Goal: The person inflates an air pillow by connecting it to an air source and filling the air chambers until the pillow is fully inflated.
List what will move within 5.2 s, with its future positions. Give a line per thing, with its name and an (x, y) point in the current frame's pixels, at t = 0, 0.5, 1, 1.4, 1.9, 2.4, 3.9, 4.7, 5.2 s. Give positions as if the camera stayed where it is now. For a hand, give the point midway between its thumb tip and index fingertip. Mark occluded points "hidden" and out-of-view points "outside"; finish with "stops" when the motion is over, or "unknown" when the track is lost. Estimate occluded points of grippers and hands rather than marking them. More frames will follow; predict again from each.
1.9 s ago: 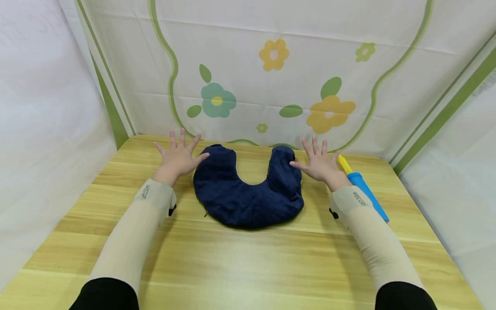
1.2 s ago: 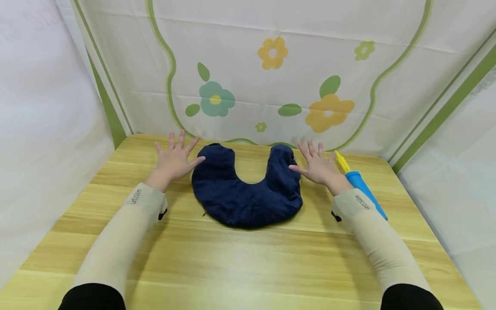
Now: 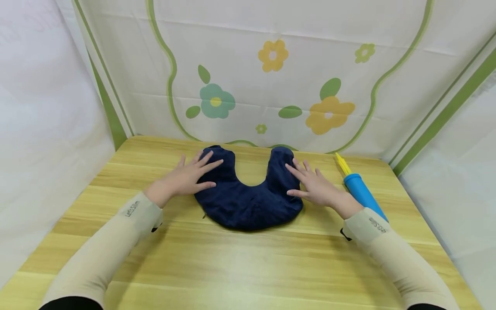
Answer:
navy U-shaped inflatable neck pillow: (250, 205) (250, 206) (250, 205) (249, 205) (246, 204) (245, 205) (247, 202) (245, 197) (246, 195)
left hand: (218, 174) (228, 193) unknown
right hand: (287, 179) (282, 194) (283, 193) (282, 190) (279, 184) (282, 183) (278, 188) (270, 181) (265, 195)

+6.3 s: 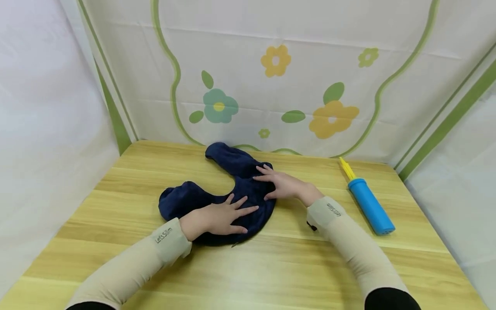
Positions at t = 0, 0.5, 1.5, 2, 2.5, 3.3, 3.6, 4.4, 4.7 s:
right hand: (260, 189) (266, 191) (258, 184) (262, 184) (263, 196) (260, 210) (257, 213) (253, 215) (248, 216)

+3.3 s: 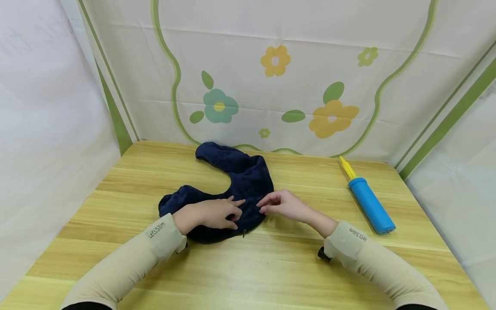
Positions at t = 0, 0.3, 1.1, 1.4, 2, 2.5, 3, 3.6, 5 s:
left hand: (231, 228) (233, 221) (240, 206) (240, 206) (241, 204) (241, 205) (242, 217) (241, 219) (240, 223)
right hand: (261, 209) (257, 212) (253, 215) (248, 215) (246, 210) (248, 209) (255, 215) (259, 218) (278, 206)

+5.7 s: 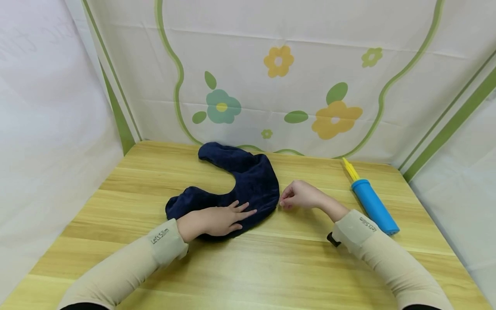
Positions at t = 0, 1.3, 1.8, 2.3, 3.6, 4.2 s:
left hand: (249, 222) (247, 224) (258, 204) (267, 201) (266, 205) (266, 206)
right hand: (282, 206) (284, 189) (285, 189) (282, 188) (283, 177) (280, 170)

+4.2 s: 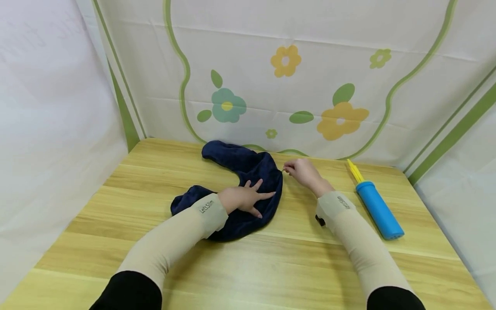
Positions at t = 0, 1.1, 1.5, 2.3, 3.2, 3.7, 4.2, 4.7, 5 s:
left hand: (270, 206) (270, 206) (270, 206) (263, 215) (261, 217) (261, 217) (263, 214) (270, 212) (268, 213)
right hand: (284, 171) (281, 158) (280, 156) (285, 169) (286, 166) (285, 165) (285, 169) stops

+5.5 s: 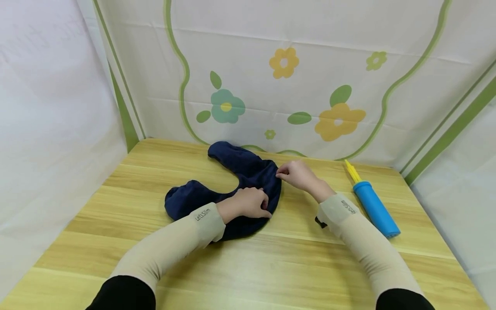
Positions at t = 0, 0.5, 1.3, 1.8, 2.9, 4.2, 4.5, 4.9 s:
left hand: (267, 216) (260, 205) (253, 194) (253, 196) (259, 193) stops
right hand: (277, 177) (274, 183) (266, 196) (267, 196) (267, 196) (258, 190) stops

